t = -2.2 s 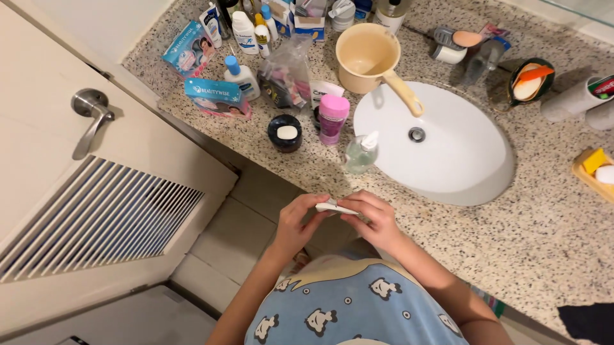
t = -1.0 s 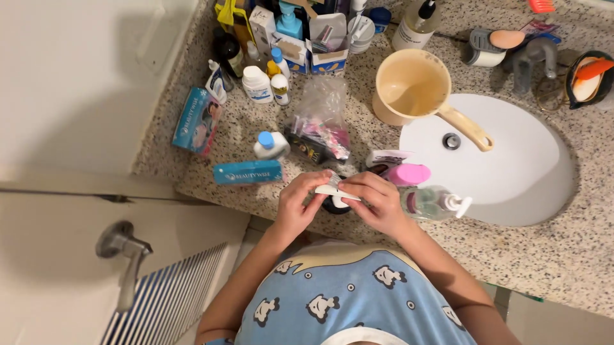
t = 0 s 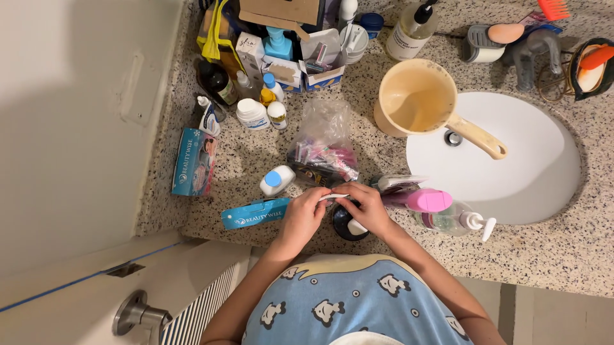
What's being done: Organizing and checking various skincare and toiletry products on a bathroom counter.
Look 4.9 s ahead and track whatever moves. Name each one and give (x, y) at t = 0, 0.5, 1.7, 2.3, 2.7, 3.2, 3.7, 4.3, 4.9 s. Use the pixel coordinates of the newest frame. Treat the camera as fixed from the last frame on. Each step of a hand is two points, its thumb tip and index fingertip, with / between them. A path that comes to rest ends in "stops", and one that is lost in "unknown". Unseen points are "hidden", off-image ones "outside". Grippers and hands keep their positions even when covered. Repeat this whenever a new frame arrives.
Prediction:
small white squeeze tube: (333, 196) (341, 201) (315, 180) (315, 180) hidden hidden hidden hidden hidden
left hand: (325, 202)/(327, 190) (349, 226)/(351, 210) (484, 333)/(542, 312) outside outside outside outside outside outside
right hand: (337, 201)/(336, 190) (358, 219)/(357, 212) (495, 304)/(555, 332) (592, 325)/outside outside outside outside outside outside

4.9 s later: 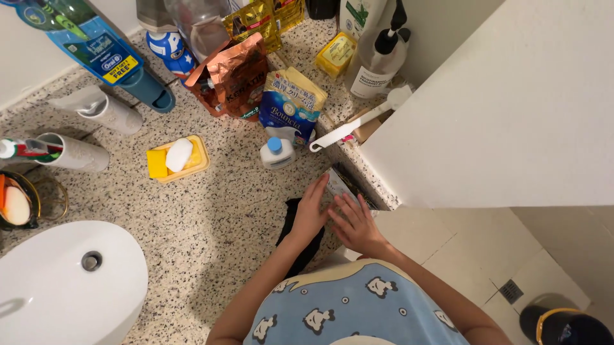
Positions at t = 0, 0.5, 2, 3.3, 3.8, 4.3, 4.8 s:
black Vitakeratin and white Dove sachets: (343, 188) (345, 189) (254, 265) (247, 255) (250, 250) (260, 250) (310, 246)
left hand: (330, 203)/(326, 174) (335, 191)/(330, 162) (210, 316)/(205, 307) (191, 307)/(181, 283) (200, 293)/(206, 284) (208, 300)/(215, 293) (269, 280)/(264, 252)
right hand: (334, 227)/(329, 209) (339, 226)/(333, 211) (236, 250)/(230, 242) (247, 274)/(244, 270) (238, 275)/(236, 271) (262, 283)/(256, 274) (320, 268)/(321, 266)

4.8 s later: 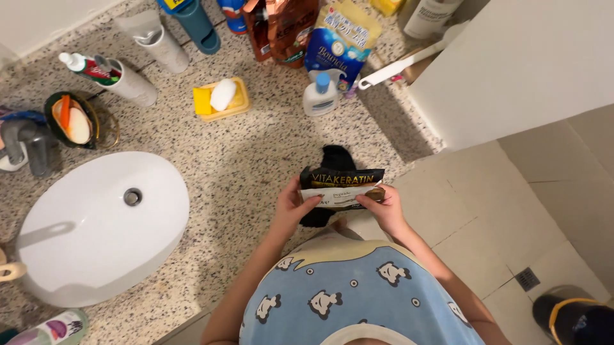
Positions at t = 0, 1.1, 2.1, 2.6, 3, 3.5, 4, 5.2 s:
black Vitakeratin and white Dove sachets: (342, 188) (278, 251) outside outside outside outside outside outside
left hand: (319, 198)/(314, 172) (264, 284)/(256, 285) outside outside outside outside outside outside
right hand: (360, 199)/(361, 197) (291, 249)/(281, 197) outside outside outside outside outside outside

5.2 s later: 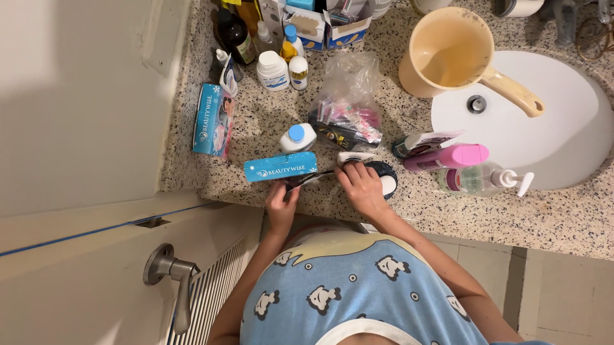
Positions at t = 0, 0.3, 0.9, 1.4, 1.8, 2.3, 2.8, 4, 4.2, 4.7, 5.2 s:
black Vitakeratin and white Dove sachets: (311, 178) (330, 178) (348, 171) (353, 170) (365, 165) (363, 147) stops
left hand: (298, 185)/(293, 183) (317, 190)/(314, 190) (339, 181)/(328, 177) (353, 189)/(350, 178) (372, 190)/(378, 185) (416, 211)/(422, 206) (439, 236)/(447, 231) outside outside outside outside
right hand: (347, 181)/(337, 166) (366, 170)/(357, 160) (389, 164)/(380, 152) (381, 165)/(380, 155) (399, 180)/(396, 169) (433, 210)/(433, 206) (446, 232)/(454, 233) outside outside outside outside

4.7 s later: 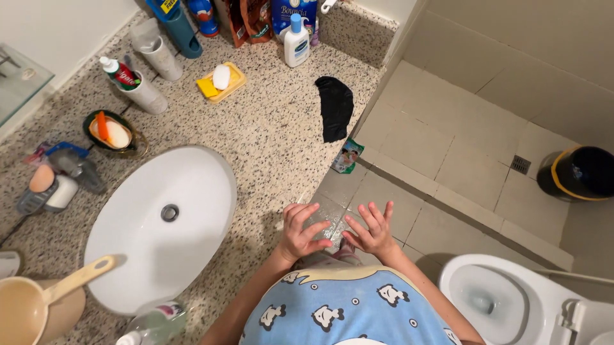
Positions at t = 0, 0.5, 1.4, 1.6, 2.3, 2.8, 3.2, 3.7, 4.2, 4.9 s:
white Cetaphil bottle with blue cap: (296, 43) (296, 43) (296, 43) (296, 43) (291, 60) (293, 69) (294, 68) (295, 112) (295, 189) (269, 246)
left hand: (333, 245)/(329, 221) (375, 179)/(366, 162) (338, 82)/(324, 74) (325, 69)/(311, 66) (306, 51)/(277, 31) (296, 63)/(277, 41) (301, 59)/(283, 49) (306, 104)/(278, 101) (310, 184)/(277, 186) (288, 241)/(249, 255)
right hand: (342, 229)/(346, 217) (374, 175)/(376, 159) (332, 94)/(329, 75) (317, 80)/(311, 60) (293, 41)/(288, 21) (291, 40)/(285, 28) (290, 37)/(283, 18) (306, 93)/(281, 69) (315, 183)/(283, 168) (290, 238)/(253, 233)

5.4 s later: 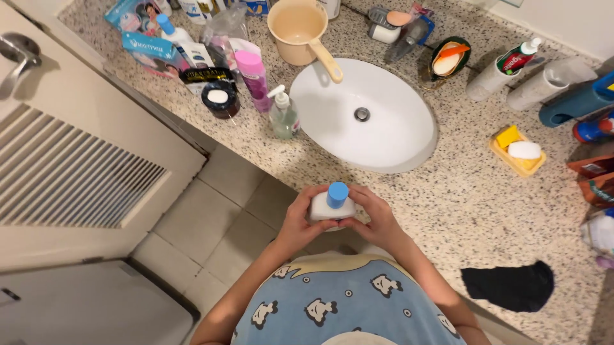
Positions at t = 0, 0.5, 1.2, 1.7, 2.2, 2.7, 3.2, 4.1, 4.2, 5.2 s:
white Cetaphil bottle with blue cap: (332, 205) (276, 172) (266, 140) (256, 126) (254, 127) (253, 113) (255, 112) (255, 112) (255, 112) hidden
left hand: (337, 223)/(328, 188) (274, 187)/(269, 155) (259, 146)/(260, 117) (247, 127)/(256, 103) (243, 127)/(255, 101) (232, 113)/(238, 90) (245, 137)/(250, 120) (364, 291)/(383, 285) (375, 300)/(395, 294) (582, 339)/(613, 334)
right hand: (340, 225)/(344, 190) (281, 189)/(286, 160) (266, 151)/(270, 127) (250, 132)/(256, 109) (249, 132)/(256, 108) (246, 134)/(241, 124) (259, 153)/(254, 147) (365, 281)/(366, 285) (374, 288)/(376, 292) (544, 323)/(570, 326)

